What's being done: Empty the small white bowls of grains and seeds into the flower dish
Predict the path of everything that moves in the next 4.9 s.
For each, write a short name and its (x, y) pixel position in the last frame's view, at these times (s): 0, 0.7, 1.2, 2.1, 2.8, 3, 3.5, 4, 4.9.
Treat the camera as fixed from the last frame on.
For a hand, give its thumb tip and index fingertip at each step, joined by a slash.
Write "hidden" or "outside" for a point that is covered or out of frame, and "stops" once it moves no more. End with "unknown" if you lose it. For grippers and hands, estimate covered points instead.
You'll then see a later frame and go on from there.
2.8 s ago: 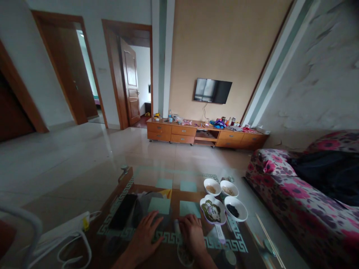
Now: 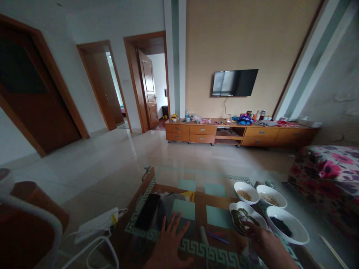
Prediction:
small white bowl (yellow grains): (246, 193) (246, 193) (245, 192) (205, 207) (215, 199) (227, 190) (241, 195) (240, 192) (240, 192)
small white bowl (black seeds): (287, 226) (287, 226) (287, 226) (287, 226) (287, 226) (287, 226) (287, 226) (287, 226) (257, 204)
left hand: (191, 263)/(189, 223) (188, 248)/(186, 216) (187, 244)/(185, 215) (190, 246)/(186, 217) stops

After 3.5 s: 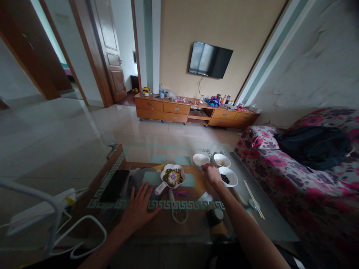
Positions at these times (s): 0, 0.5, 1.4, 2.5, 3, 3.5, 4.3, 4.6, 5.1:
small white bowl (black seeds): (228, 178) (228, 178) (212, 168) (190, 160) (206, 172) (207, 171) (202, 167) stops
small white bowl (pale grains): (222, 161) (222, 161) (222, 161) (222, 161) (222, 161) (222, 161) (222, 162) (220, 156) (171, 173)
right hand: (205, 170)/(202, 170) (204, 169)/(205, 160) (212, 178)/(209, 179) (197, 164)/(195, 164) (208, 184)/(205, 185) (210, 182)/(207, 184) (226, 171)/(223, 169) (223, 165)/(220, 165) (183, 181)/(176, 181)

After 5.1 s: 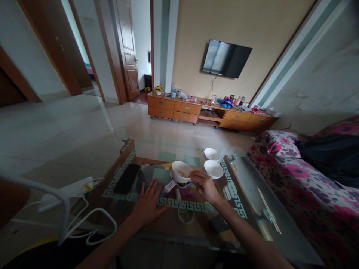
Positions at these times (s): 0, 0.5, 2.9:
right hand: (193, 181)/(186, 181) (191, 177)/(193, 176) unknown

